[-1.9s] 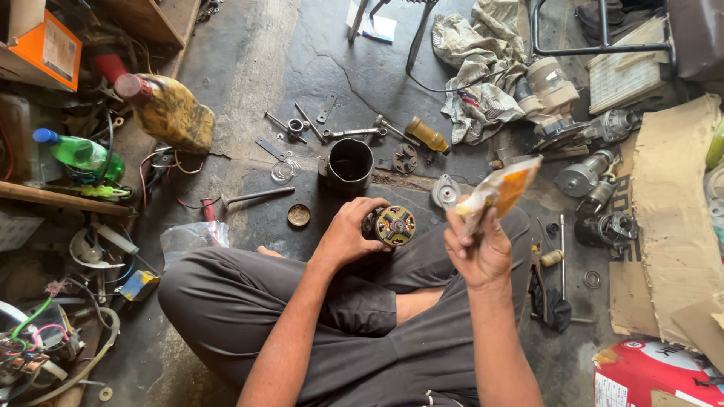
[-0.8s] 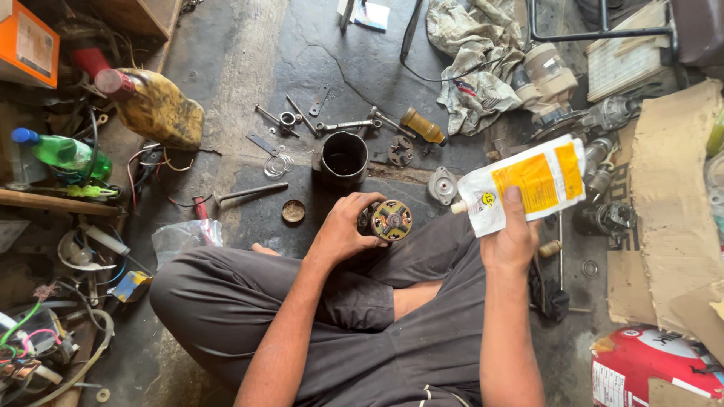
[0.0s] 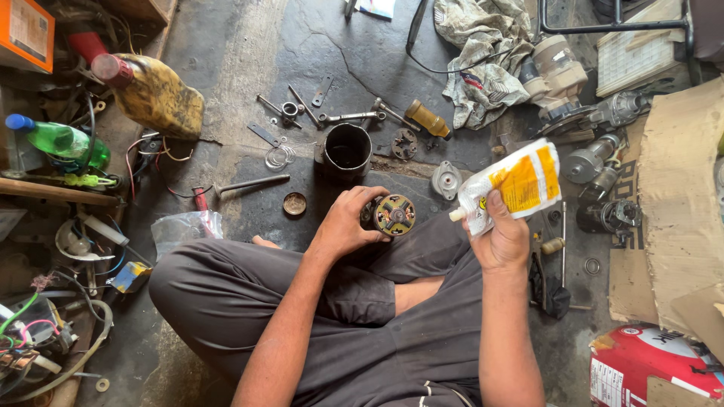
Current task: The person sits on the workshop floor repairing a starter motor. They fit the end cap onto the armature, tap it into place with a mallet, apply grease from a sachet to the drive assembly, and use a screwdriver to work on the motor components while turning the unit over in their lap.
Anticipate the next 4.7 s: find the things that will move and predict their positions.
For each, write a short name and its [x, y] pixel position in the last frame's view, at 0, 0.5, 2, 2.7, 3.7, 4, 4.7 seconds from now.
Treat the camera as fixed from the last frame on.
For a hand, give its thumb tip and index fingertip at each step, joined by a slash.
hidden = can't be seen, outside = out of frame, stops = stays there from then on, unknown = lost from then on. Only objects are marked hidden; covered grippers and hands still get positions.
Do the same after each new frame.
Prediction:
white and yellow grease pouch: [510, 187] [508, 185] [463, 217] [428, 206] [411, 209] [417, 204] [410, 190]
starter motor: [388, 215] [388, 212] [383, 198] [376, 195] [376, 194] [376, 194] [372, 188]
left hand: [385, 241]/[384, 193] [384, 238]/[385, 190] [381, 226]/[380, 176] [377, 223]/[376, 172] [378, 221]/[377, 170] [378, 221]/[377, 169] [375, 205]/[374, 166]
right hand: [498, 192]/[491, 176] [512, 188]/[490, 182] [433, 206]/[443, 196] [409, 196]/[412, 195] [406, 200]/[402, 190] [407, 198]/[405, 193] [400, 190]/[399, 178]

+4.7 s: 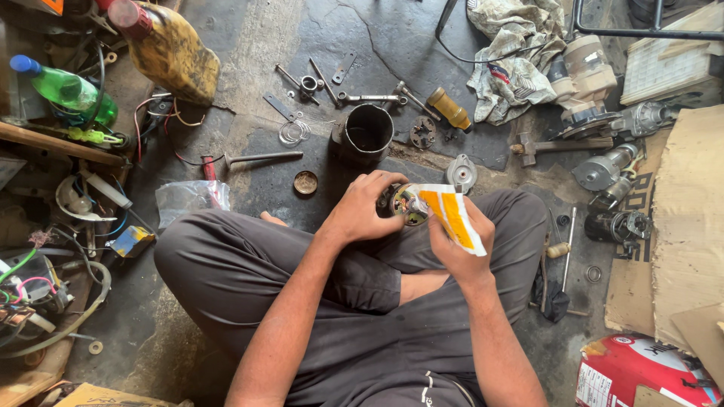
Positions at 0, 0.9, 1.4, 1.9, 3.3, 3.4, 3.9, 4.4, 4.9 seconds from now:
white and yellow grease pouch: [449, 216] [452, 227] [448, 228] [451, 222] [516, 138] [494, 146] stops
starter motor: [400, 202] [405, 204] [407, 204] [405, 202] [407, 191] [406, 189] [405, 189] [394, 184] [394, 182]
silver metal end cap: [462, 172] [462, 172] [462, 172] [462, 172] [462, 172] [462, 172] [466, 145] [415, 184] [416, 184]
left hand: [402, 219]/[404, 181] [408, 208]/[402, 183] [413, 208]/[400, 182] [409, 207]/[398, 180] [402, 218]/[404, 153] [397, 220]/[406, 151] [391, 214]/[403, 153] stops
right hand: [432, 210]/[434, 199] [436, 217]/[437, 211] [435, 217]/[439, 213] [436, 215]/[438, 208] [504, 111]/[491, 122] [464, 135]/[480, 126] [449, 161]/[474, 126] [408, 207]/[426, 155] [410, 209]/[427, 158]

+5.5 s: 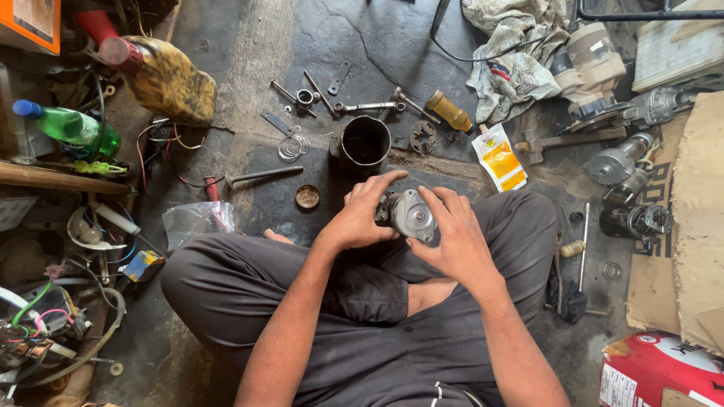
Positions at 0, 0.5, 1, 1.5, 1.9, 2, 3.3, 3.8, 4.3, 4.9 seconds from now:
left hand: [395, 239]/[404, 175] [397, 240]/[409, 181] [392, 252]/[407, 191] [394, 245]/[406, 184] [388, 240]/[395, 185] [388, 241]/[393, 188] [390, 239]/[400, 191] [402, 243]/[414, 196] [407, 241]/[417, 194] [407, 232]/[415, 186]
right hand: [413, 243]/[423, 188] [406, 242]/[426, 195] [434, 220]/[449, 230] [434, 223]/[441, 209] [331, 142]/[330, 127] [297, 130]/[294, 120] [428, 220]/[434, 212] [427, 237]/[431, 226] [436, 228]/[436, 214] [377, 115]/[377, 105]

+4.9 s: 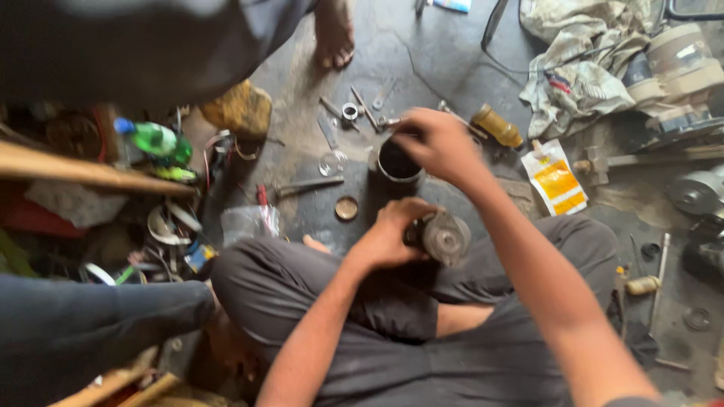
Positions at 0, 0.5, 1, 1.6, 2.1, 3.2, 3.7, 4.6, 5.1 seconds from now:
starter motor: [425, 235] [418, 225] [414, 221] [426, 241] [423, 243] [430, 245] [429, 245] [425, 253] [422, 251]
silver metal end cap: [447, 239] [435, 232] [433, 226] [447, 244] [442, 246] [449, 242] [448, 241] [442, 248] [439, 247]
metal pliers: [619, 311] [619, 311] [619, 311] [619, 311] [619, 311] [617, 312] [703, 377] [489, 262] [483, 257]
left hand: [427, 256]/[437, 210] [416, 243]/[423, 198] [412, 244]/[427, 198] [429, 263]/[441, 218] [427, 267]/[437, 218] [430, 264]/[446, 227] [429, 263]/[447, 226] [428, 268]/[443, 232] [425, 267]/[443, 232]
right hand: [398, 139]/[398, 129] [320, 105]/[322, 108] [340, 114]/[344, 106] [468, 251]/[468, 242] [455, 248]/[455, 240] [594, 323]/[609, 321] [710, 373]/[708, 378] [524, 314]/[503, 274] [515, 301]/[497, 267]

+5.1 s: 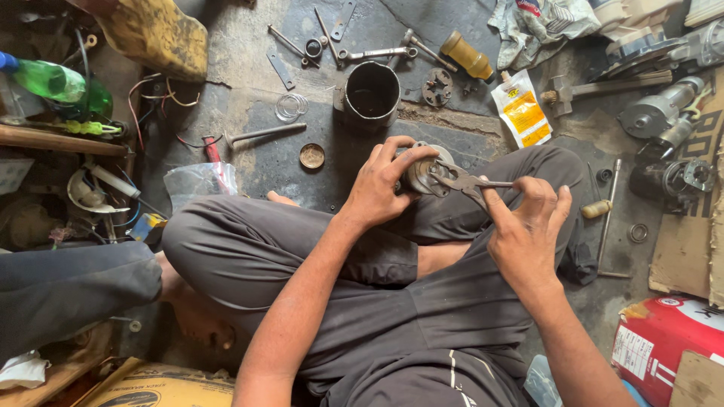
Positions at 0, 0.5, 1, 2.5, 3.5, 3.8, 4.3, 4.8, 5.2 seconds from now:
metal pliers: [465, 183] [459, 183] [473, 178] [455, 178] [457, 175] [457, 172] [458, 174] [588, 235] hidden
left hand: [413, 195]/[433, 151] [409, 193]/[430, 154] [410, 196]/[428, 153] [408, 193]/[420, 158] [404, 190]/[418, 158] [409, 190]/[419, 158] [408, 192]/[417, 153] [419, 190]/[425, 129] [432, 190]/[392, 143]
right hand: [504, 217]/[486, 184] [501, 214]/[492, 197] [514, 216]/[496, 174] [503, 218]/[483, 183] [501, 219]/[498, 196] [499, 204]/[491, 187] [505, 203]/[487, 182] [580, 248]/[592, 245] [456, 194]/[464, 138]

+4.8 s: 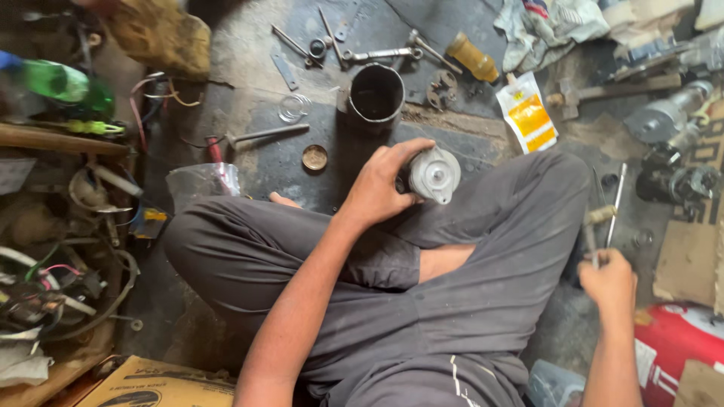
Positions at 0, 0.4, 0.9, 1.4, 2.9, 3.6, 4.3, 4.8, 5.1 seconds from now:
starter motor: [414, 179] [412, 182] [408, 174] [354, 164] [429, 194] [424, 200] [421, 198] stops
silver metal end cap: [436, 175] [442, 172] [430, 169] [380, 153] [468, 197] [455, 213] [445, 215] [446, 209] [443, 214]
left hand: [423, 200]/[429, 140] [435, 200]/[396, 151] [406, 179]/[389, 168] [359, 190]/[335, 168] [409, 221]/[410, 169] [416, 230]/[421, 174] [413, 229]/[418, 175] stops
right hand: [584, 257]/[596, 254] [460, 203]/[469, 147] [422, 197]/[416, 156] [359, 112]/[370, 41] [421, 229]/[463, 171] [447, 255]/[452, 166] [448, 254]/[427, 182] [426, 236]/[451, 178] [459, 251]/[423, 196]

